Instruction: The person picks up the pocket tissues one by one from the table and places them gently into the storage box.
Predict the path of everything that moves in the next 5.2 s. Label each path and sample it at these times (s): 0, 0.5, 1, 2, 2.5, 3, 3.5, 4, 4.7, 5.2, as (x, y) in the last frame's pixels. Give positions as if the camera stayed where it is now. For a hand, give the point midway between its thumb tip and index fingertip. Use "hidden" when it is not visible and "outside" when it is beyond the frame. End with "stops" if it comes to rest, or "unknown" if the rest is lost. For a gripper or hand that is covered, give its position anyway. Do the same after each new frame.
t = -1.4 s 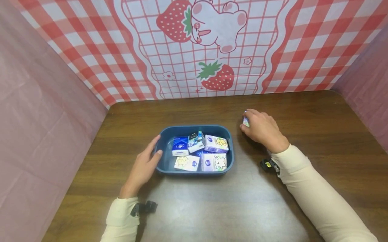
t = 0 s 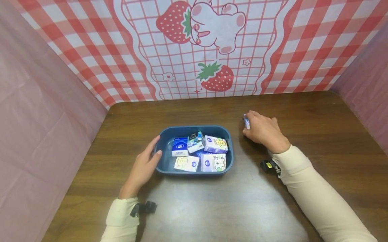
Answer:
light blue and white pocket tissue pack: (247, 122) (246, 122) (245, 121) (243, 119) (241, 118) (237, 119) (233, 121) (227, 123) (217, 130) (211, 137)
right hand: (248, 123) (247, 122) (245, 122) (241, 119) (238, 117) (235, 119) (231, 122) (225, 123) (216, 132) (210, 138)

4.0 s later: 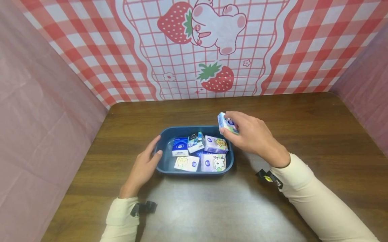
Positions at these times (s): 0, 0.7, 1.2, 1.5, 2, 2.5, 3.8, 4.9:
light blue and white pocket tissue pack: (227, 124) (217, 130) (211, 137) (208, 140) (202, 147) (198, 152) (189, 159) (189, 159)
right hand: (226, 123) (216, 132) (210, 138) (208, 142) (203, 151) (199, 158) (201, 158) (234, 139)

